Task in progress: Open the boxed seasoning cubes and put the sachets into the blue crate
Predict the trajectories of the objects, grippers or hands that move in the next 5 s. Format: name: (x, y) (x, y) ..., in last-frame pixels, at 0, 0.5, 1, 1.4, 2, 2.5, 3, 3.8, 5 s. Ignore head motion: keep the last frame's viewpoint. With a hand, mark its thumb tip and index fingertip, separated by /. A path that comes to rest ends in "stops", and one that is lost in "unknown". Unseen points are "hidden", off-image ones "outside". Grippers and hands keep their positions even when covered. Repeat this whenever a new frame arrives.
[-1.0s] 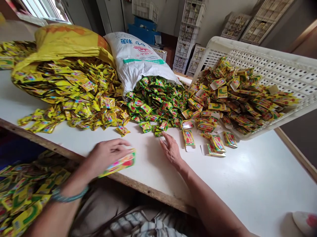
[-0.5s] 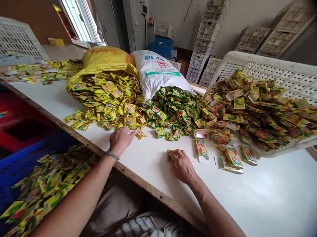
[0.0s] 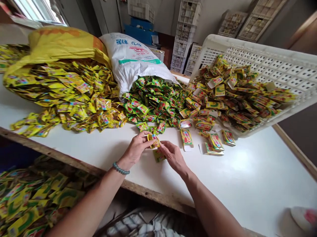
yellow printed seasoning box: (186, 138) (186, 138) (186, 138) (186, 138) (186, 138) (163, 143) (165, 141) (157, 152) (154, 153)
green sachet: (159, 155) (159, 155) (159, 155) (168, 143) (173, 139) (170, 148) (185, 135) (168, 139) hidden
yellow sachet: (154, 141) (160, 146) (150, 136) (160, 141) hidden hidden hidden hidden hidden
left hand: (156, 140)/(152, 135) (163, 146)/(162, 145) (151, 135)/(147, 135) (162, 142)/(160, 139) (165, 146)/(160, 142) (164, 148)/(163, 133) (159, 143)/(158, 138) (166, 147)/(165, 142) (160, 142)/(157, 137)
right hand: (160, 144)/(158, 147) (162, 146)/(167, 148) (163, 159)/(154, 154) (168, 139)/(170, 143) (170, 138)/(171, 139) (166, 150)/(164, 145) (182, 133)/(182, 135) (169, 139)/(169, 139) (161, 143)/(160, 146)

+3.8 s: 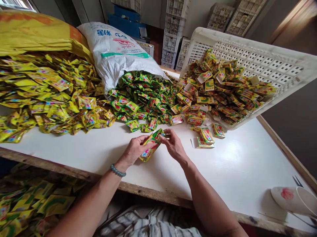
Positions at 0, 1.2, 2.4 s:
left hand: (157, 144)/(157, 139) (151, 140)/(148, 135) (149, 138)/(147, 134)
right hand: (159, 136)/(160, 136) (151, 141)/(152, 143) (153, 143)/(149, 142)

